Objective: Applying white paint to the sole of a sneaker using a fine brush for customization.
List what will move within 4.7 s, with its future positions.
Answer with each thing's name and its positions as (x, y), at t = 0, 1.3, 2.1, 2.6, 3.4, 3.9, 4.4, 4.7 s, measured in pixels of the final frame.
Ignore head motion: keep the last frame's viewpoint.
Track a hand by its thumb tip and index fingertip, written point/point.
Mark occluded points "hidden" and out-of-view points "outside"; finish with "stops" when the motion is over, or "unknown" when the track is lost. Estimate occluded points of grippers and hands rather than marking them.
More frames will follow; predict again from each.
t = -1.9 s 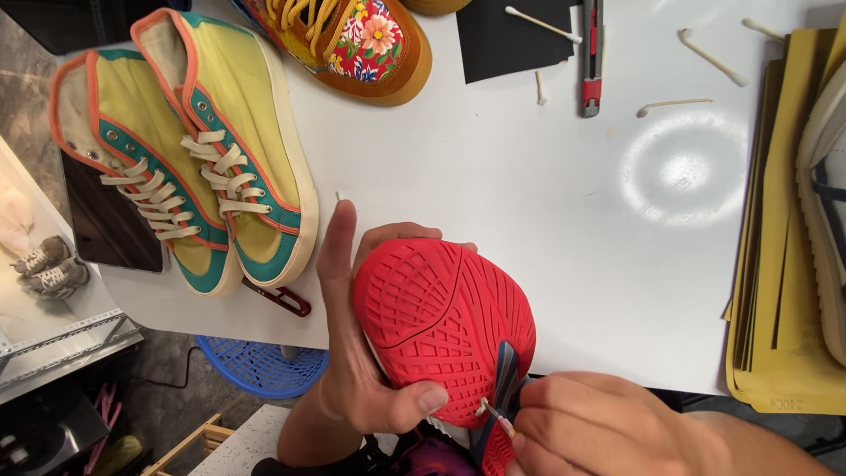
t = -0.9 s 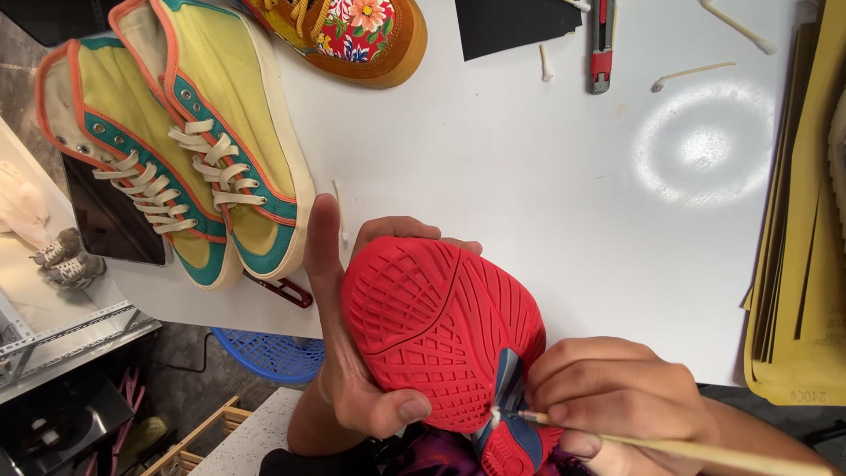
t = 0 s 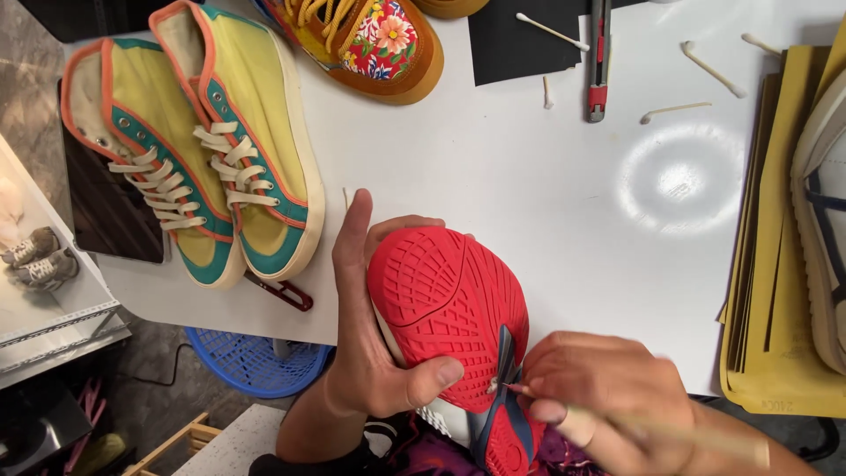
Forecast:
white sneaker with red sole: (453, 337) (451, 341) (453, 342) (448, 339) (458, 333) (462, 332) (469, 324) (469, 324)
fine wooden-handled brush tool: (621, 420) (627, 414) (606, 332) (553, 413) (589, 303) (609, 297) (648, 370) (666, 392)
left hand: (454, 360)/(358, 204) (438, 388)/(342, 198) (442, 384)/(348, 197) (438, 373)/(340, 196) (450, 334)/(358, 181) (441, 288)/(399, 205) (505, 332)/(487, 302) (486, 336)/(482, 326)
right hand: (536, 408)/(539, 396) (551, 412)/(546, 392) (558, 355)/(554, 373) (521, 417)/(536, 390) (576, 304)/(570, 336) (591, 296)/(580, 322) (582, 351)/(579, 327) (597, 376)/(595, 346)

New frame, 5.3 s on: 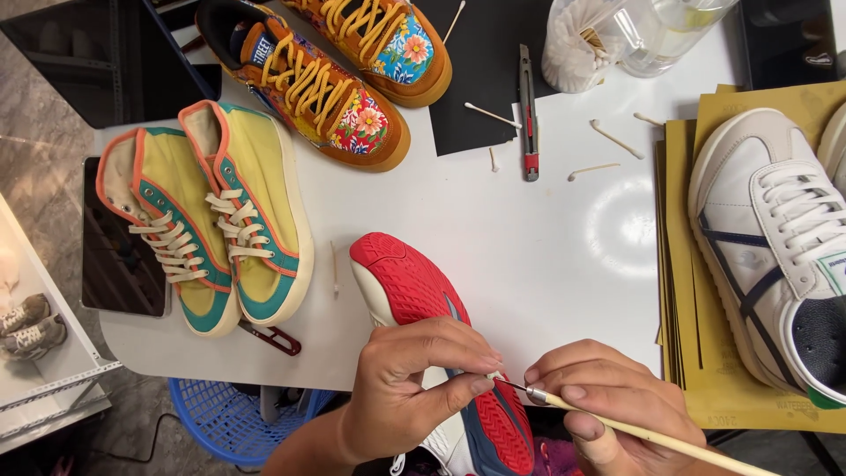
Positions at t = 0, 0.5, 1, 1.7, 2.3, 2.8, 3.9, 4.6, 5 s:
fine wooden-handled brush tool: (632, 430) (618, 432) (600, 440) (601, 355) (608, 363) (612, 363) outside outside outside
left hand: (490, 381)/(490, 366) (483, 387)/(481, 382) (489, 392)/(470, 375) (492, 382)/(480, 330) (493, 375)/(476, 350) (488, 355)/(495, 346) outside outside (471, 41)/outside
right hand: (570, 419)/(569, 385) (551, 409)/(548, 390) (538, 420)/(541, 400) (575, 360)/(556, 356) (570, 370)/(547, 361) (567, 363)/(543, 354) outside outside outside

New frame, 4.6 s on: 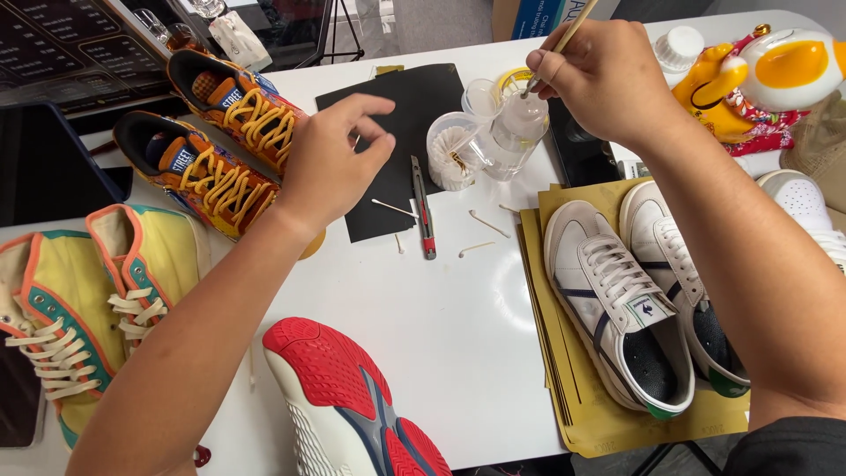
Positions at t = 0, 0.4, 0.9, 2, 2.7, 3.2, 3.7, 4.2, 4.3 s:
white sneaker with red sole: (350, 410) (350, 410) (350, 410) (343, 445) (341, 461) (339, 459) (350, 460) stops
fine wooden-handled brush tool: (562, 42) (558, 45) (558, 48) hidden outside outside (404, 451) (400, 397) (419, 409)
left hand: (389, 140)/(389, 108) (352, 195)/(352, 166) (335, 223)/(333, 197) (299, 381)/(274, 326) (271, 457)/(306, 345) (272, 469)/(300, 354) (299, 451)/(319, 353) (308, 447)/(327, 354) (306, 450)/(326, 354)
right hand: (536, 54)/(539, 58) (528, 70)/(534, 70) (525, 76)/(533, 76) unknown

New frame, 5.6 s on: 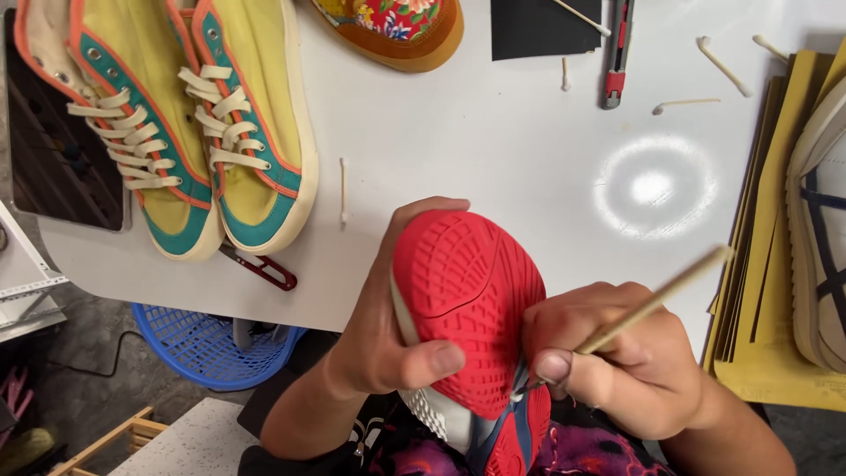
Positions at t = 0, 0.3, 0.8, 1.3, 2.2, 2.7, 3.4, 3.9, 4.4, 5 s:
white sneaker with red sole: (473, 338) (469, 326) (461, 326) (468, 326) (463, 324) (458, 325) (475, 320) (469, 321) (467, 323) (461, 321)
fine wooden-handled brush tool: (619, 325) (654, 404) (535, 416) (628, 318) (622, 391) (641, 391) (606, 415) (644, 354) (636, 366) (558, 408)
left hand: (454, 353)/(457, 209) (444, 349)/(445, 211) (442, 354)/(433, 212) (451, 343)/(442, 211) (432, 340)/(439, 210) (435, 339)/(433, 212) (460, 334)/(450, 207) (454, 332)/(444, 208) (455, 335)/(444, 210) (436, 335)/(433, 208)
right hand: (554, 365)/(563, 380) (581, 408)/(556, 392) (524, 422)/(532, 405) (564, 354)/(565, 371) (563, 394)/(554, 386) (571, 387)/(562, 384) (532, 396)/(550, 378) (554, 366)/(568, 377) (555, 375)/(569, 386) (538, 409)/(549, 388)

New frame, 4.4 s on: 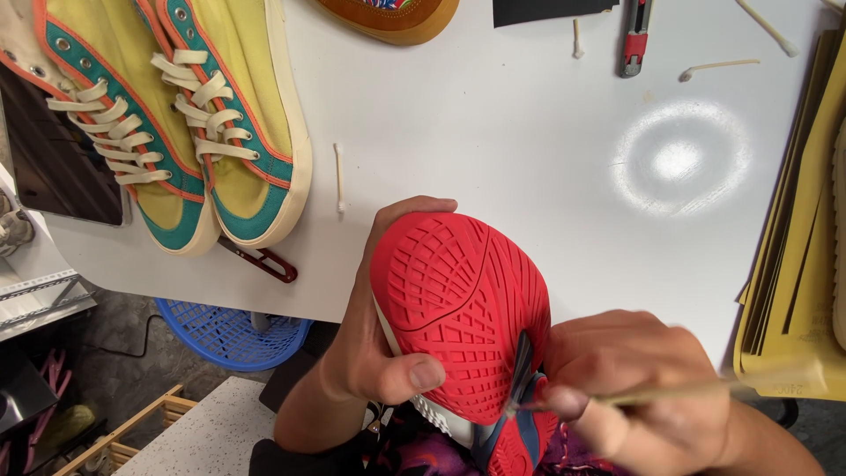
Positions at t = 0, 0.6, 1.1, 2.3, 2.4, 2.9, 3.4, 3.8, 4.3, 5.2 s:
fine wooden-handled brush tool: (654, 391) (562, 437) (664, 430) (620, 366) (615, 372) (613, 365) (592, 311) (621, 362) (564, 441) (648, 420)
left hand: (446, 359)/(441, 208) (423, 360)/(428, 206) (434, 362)/(430, 208) (417, 356)/(432, 209) (415, 357)/(432, 208) (412, 355)/(431, 208) (420, 353)/(435, 206) (411, 355)/(432, 209) (407, 355)/(432, 208) (405, 361)/(429, 210)
right hand: (561, 397)/(577, 408) (539, 439)/(553, 413) (550, 416)/(557, 413) (567, 388)/(554, 380) (565, 391)/(550, 382) (569, 381)/(552, 380) (562, 340)/(544, 352) (574, 377)/(558, 378) (544, 437)/(556, 420) (578, 419)/(573, 409)

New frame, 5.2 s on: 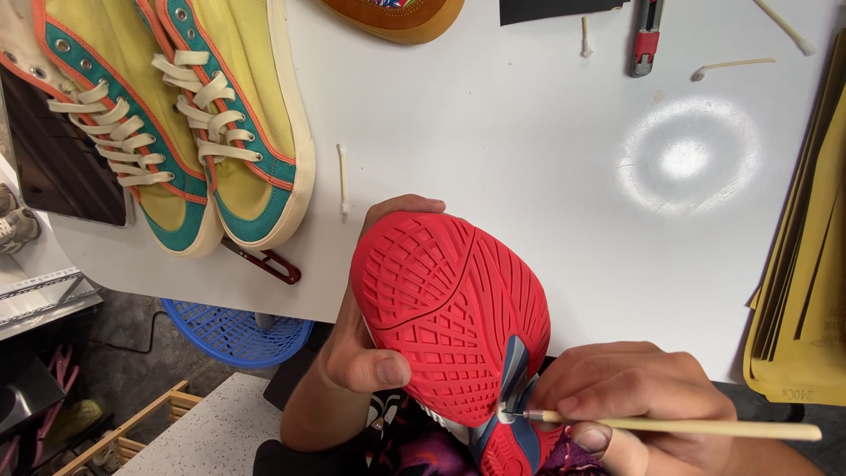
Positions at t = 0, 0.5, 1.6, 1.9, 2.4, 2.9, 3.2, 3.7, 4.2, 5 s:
white sneaker with red sole: (456, 341) (458, 331) (476, 332) stops
fine wooden-handled brush tool: (654, 426) (669, 391) (674, 382) (673, 397) (690, 443) (729, 434) (721, 421) (695, 446) (671, 390) (698, 434)
left hand: (405, 364)/(431, 207) (414, 316)/(374, 157) (516, 359)/(513, 352) (523, 372)/(517, 359) (532, 406)/(523, 386) (544, 429)/(537, 409) (545, 435)/(542, 410) (540, 430)/(533, 406) (526, 419)/(524, 384) (530, 405)/(521, 394)
right hand: (582, 423)/(577, 412) (610, 390)/(608, 371) (635, 378)/(628, 362) (623, 389)/(620, 368) (615, 427)/(612, 401) (647, 429)/(637, 414) (647, 419)/(632, 406) (633, 434)/(612, 407) (632, 397)/(618, 378) (633, 425)/(621, 391)

